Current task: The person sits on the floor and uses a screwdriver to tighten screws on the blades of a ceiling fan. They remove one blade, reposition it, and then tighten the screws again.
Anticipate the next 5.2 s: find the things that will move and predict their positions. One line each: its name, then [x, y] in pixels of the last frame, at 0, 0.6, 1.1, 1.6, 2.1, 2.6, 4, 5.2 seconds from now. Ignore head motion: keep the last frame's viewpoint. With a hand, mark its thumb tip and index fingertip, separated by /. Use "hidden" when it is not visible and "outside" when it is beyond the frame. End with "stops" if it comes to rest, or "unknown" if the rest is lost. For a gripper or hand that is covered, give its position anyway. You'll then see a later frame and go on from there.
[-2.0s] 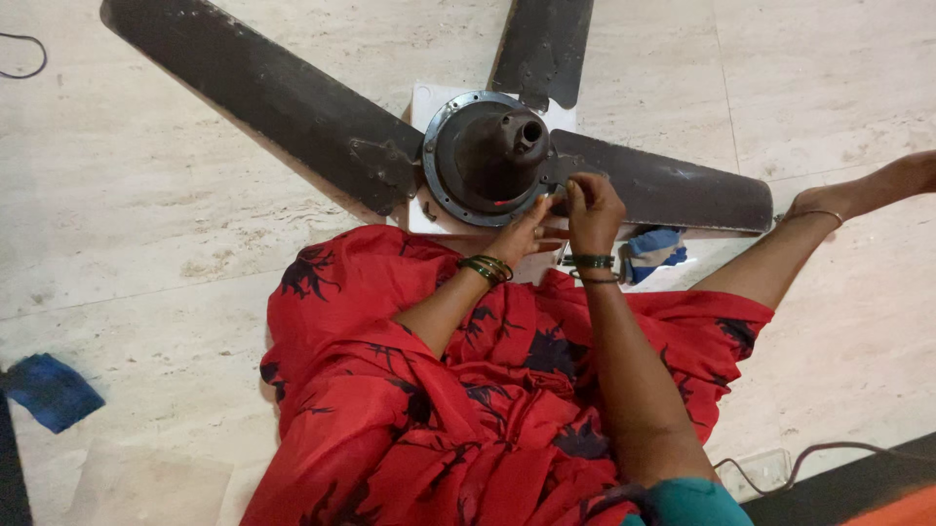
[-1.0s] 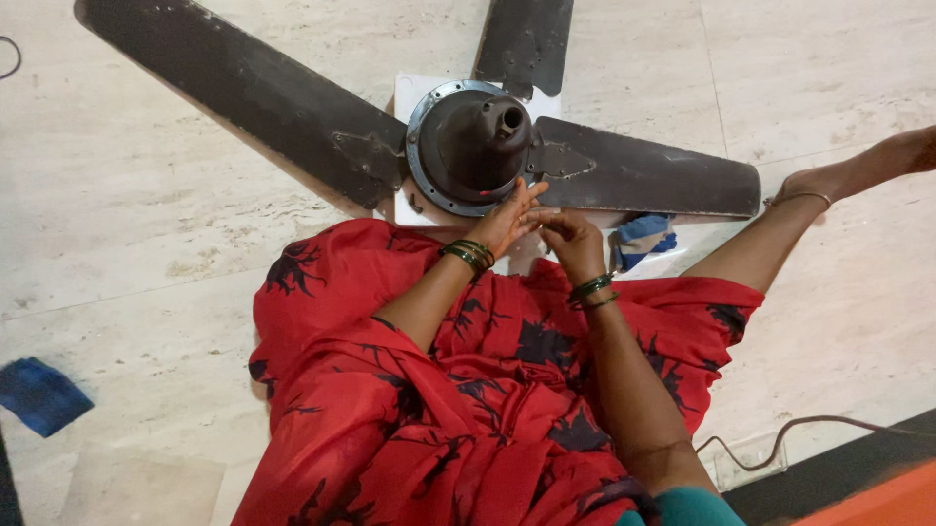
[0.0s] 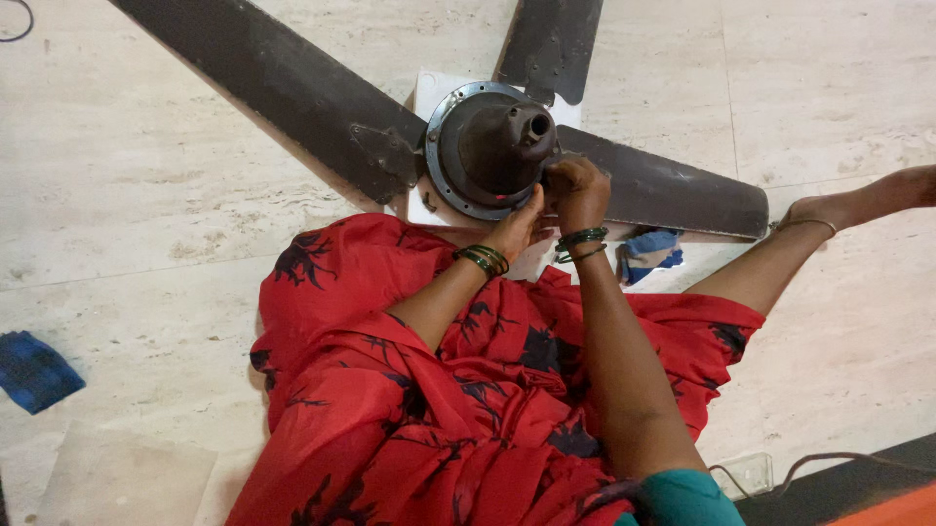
right hand: [556, 181]/[553, 168] [558, 176]/[555, 167] [553, 173]/[559, 165] [558, 172]/[555, 163] [555, 175]/[553, 164] [554, 175]/[551, 161] [557, 150]/[558, 146] [586, 174]/[588, 176]

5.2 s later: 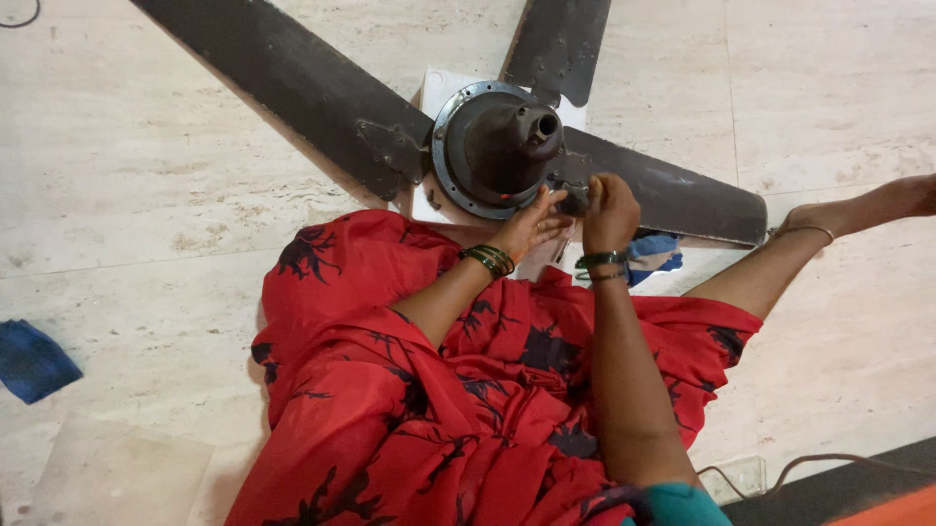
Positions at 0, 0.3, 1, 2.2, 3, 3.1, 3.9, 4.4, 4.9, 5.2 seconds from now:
green-handled screwdriver: hidden hidden [578, 272] [628, 184] [621, 177] [622, 175] [611, 164] [612, 166] [614, 162] [614, 158]
right hand: [594, 181]/[596, 182] [576, 236]/[586, 232] [580, 303]/[577, 296] [600, 181]/[612, 162] [591, 178]/[601, 162] [592, 178]/[601, 161] [643, 154]/[656, 124] [643, 155]/[647, 118] [651, 146]/[652, 113] [648, 137]/[653, 119]

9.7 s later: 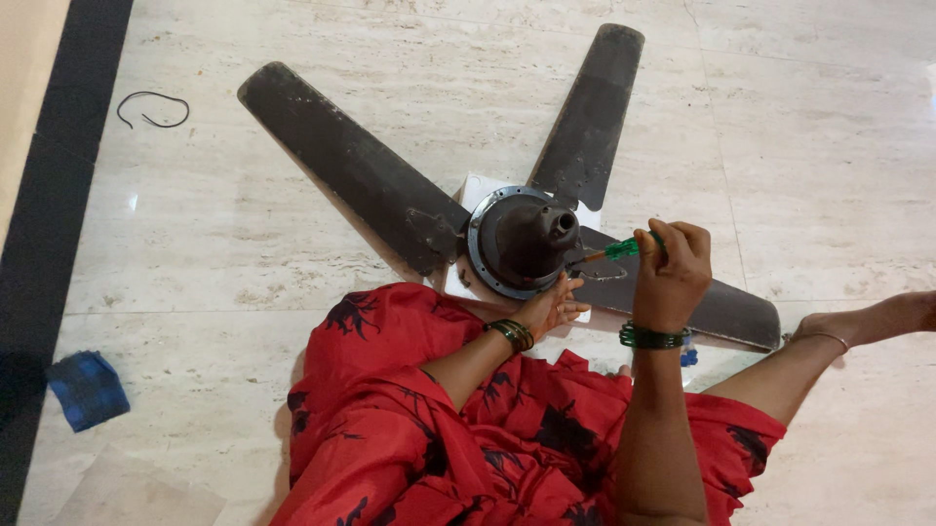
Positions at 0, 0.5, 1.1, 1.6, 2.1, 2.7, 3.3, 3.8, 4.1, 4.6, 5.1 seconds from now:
right hand: [639, 232]/[652, 222] [636, 229]/[647, 221] [642, 232]/[653, 219] [650, 237]/[650, 213] [639, 237]/[648, 217] [628, 231]/[648, 220] [630, 235]/[634, 215] [636, 229]/[649, 222] [635, 233]/[639, 211] [636, 237]/[635, 217] [625, 240]/[642, 233]

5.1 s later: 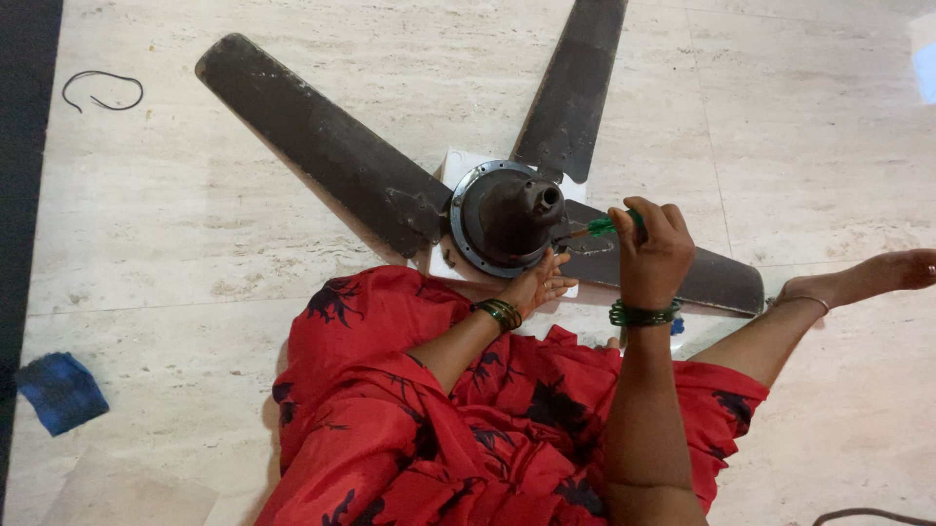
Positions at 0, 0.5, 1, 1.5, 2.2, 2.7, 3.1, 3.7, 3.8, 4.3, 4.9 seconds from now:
right hand: [613, 209]/[631, 201] [633, 225]/[631, 198] [620, 213]/[630, 204] [610, 218]/[628, 210] [635, 222]/[639, 202] [632, 217]/[635, 199] [633, 217]/[640, 199] [632, 212]/[641, 194] [632, 209]/[641, 188] [632, 198]/[638, 185] [637, 198]/[643, 178]

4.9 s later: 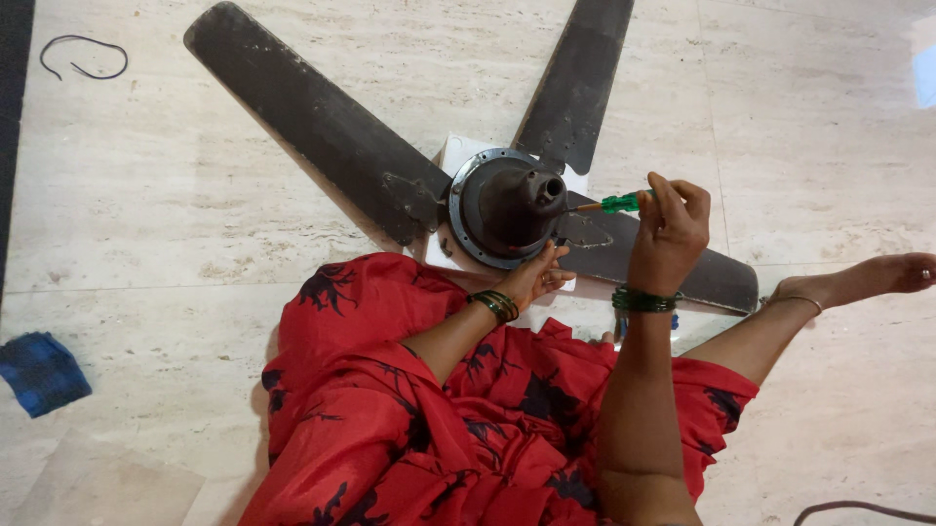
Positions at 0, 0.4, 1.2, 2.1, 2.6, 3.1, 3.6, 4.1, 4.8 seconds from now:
right hand: [645, 192]/[654, 172] [635, 190]/[652, 181] [637, 191]/[652, 177] [635, 188]/[645, 192] [632, 190]/[652, 182] [641, 197]/[647, 176] [636, 194]/[650, 183] stops

